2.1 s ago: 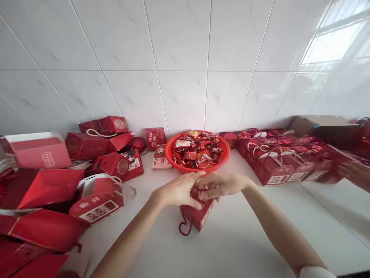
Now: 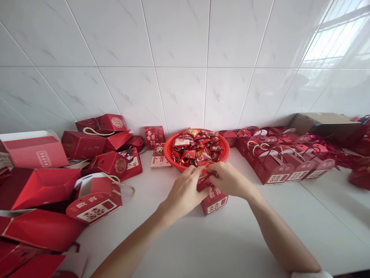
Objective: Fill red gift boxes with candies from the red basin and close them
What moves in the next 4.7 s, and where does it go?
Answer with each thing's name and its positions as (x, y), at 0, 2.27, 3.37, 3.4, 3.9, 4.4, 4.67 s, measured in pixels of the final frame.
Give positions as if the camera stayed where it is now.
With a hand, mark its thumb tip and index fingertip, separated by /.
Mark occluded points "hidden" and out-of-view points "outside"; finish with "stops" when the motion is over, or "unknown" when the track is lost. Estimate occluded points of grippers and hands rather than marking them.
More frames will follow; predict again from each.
red gift box with dark red cord handles: (213, 197) hidden hidden hidden (337, 167) stops
red gift box with gold emblem and tan handles: (112, 164) (112, 164) (112, 164) (112, 164) (112, 164) (117, 166) (147, 167)
left hand: (209, 186)/(209, 171) (227, 231)/(216, 232) (231, 237)/(219, 237) (231, 237)/(219, 238) (143, 158)/(147, 160) (119, 157)/(118, 158) (137, 157)/(140, 154)

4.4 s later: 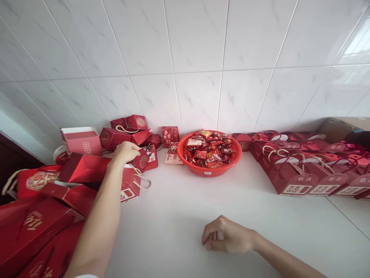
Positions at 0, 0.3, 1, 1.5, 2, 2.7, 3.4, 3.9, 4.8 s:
red gift box with gold emblem and tan handles: (138, 159) (161, 162) (203, 191) (200, 192) (193, 196) (196, 199) (201, 196) (199, 195) (197, 194)
left hand: (140, 152)/(139, 152) (154, 152)/(156, 150) (204, 211)/(205, 223) (196, 204)/(196, 212) (190, 212)/(196, 197) (191, 218)/(198, 177) (200, 209)/(198, 186) (203, 194)/(204, 178) (200, 168)/(195, 162)
right hand: (208, 250)/(201, 251) (207, 234)/(205, 235) (207, 195)/(210, 200) (203, 197)/(204, 202) (204, 201)/(208, 199) (212, 206)/(215, 198) (218, 190)/(217, 187) (227, 159)/(226, 161) (213, 148)/(216, 141)

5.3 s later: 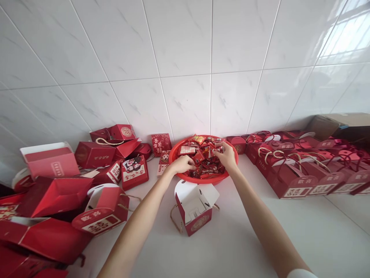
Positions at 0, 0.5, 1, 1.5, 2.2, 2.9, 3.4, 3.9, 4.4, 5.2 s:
handful of red wrapped candies: (216, 150) (216, 150) (215, 153) (214, 152) (204, 153) (214, 150) (222, 148) stops
left hand: (198, 169)/(194, 171) (194, 156)/(194, 157) (189, 152)/(191, 150) (189, 155)/(190, 150) (200, 156)/(202, 147) (193, 173)/(194, 169) (199, 156)/(199, 154) (196, 147)/(196, 151) (192, 154)/(195, 160) (196, 172)/(194, 169)
right hand: (214, 151)/(214, 147) (214, 151)/(215, 148) (214, 151)/(213, 150) (216, 150)/(216, 148) (203, 152)/(205, 154) (211, 150)/(213, 151) (220, 143)/(223, 147) stops

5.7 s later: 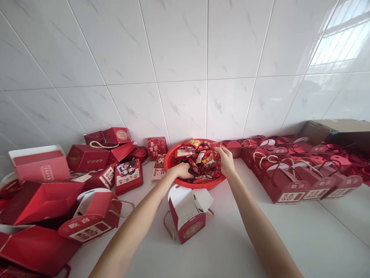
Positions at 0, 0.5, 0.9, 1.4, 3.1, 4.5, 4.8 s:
handful of red wrapped candies: (216, 151) (217, 151) (216, 151) (210, 157) (209, 159) stops
left hand: (191, 179)/(191, 178) (193, 179)/(198, 171) (194, 162)/(196, 152) (195, 159)/(197, 150) (195, 153)/(194, 152) (194, 165)/(194, 168) (190, 182)/(193, 177)
right hand: (214, 147)/(216, 150) (214, 147)/(216, 151) (213, 148)/(215, 152) (205, 153)/(205, 153) stops

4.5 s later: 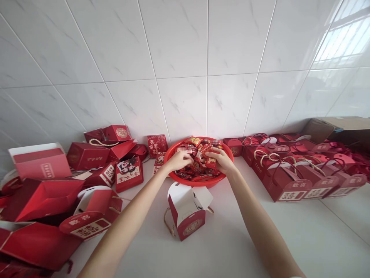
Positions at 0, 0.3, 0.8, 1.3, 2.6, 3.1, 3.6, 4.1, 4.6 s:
left hand: (194, 163)/(194, 166) (190, 180)/(193, 175) (189, 182)/(192, 180) (192, 178)/(191, 180) (193, 178)/(198, 177) (191, 173)/(197, 173) (190, 157)/(191, 152) (191, 157)/(190, 154) (187, 146)/(185, 154)

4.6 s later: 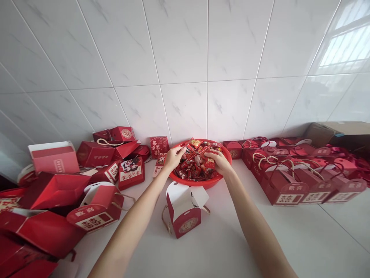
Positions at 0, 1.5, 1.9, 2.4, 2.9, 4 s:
handful of red wrapped candies: (209, 161) (211, 160) (211, 159) (212, 159) (214, 156) (211, 175)
red and white wrapped candies: (183, 152) (183, 152) (185, 154) (188, 155) (185, 156) (176, 177)
left hand: (187, 147)/(184, 155) (185, 150)/(187, 149) (182, 151)/(185, 151) (194, 158)/(194, 159) (189, 156)/(191, 154) (183, 167)/(183, 173)
right hand: (203, 154)/(204, 152) (206, 154)/(206, 150) (207, 153)/(205, 149) (207, 151)/(206, 149) (210, 149)/(208, 146) (202, 167)/(197, 163)

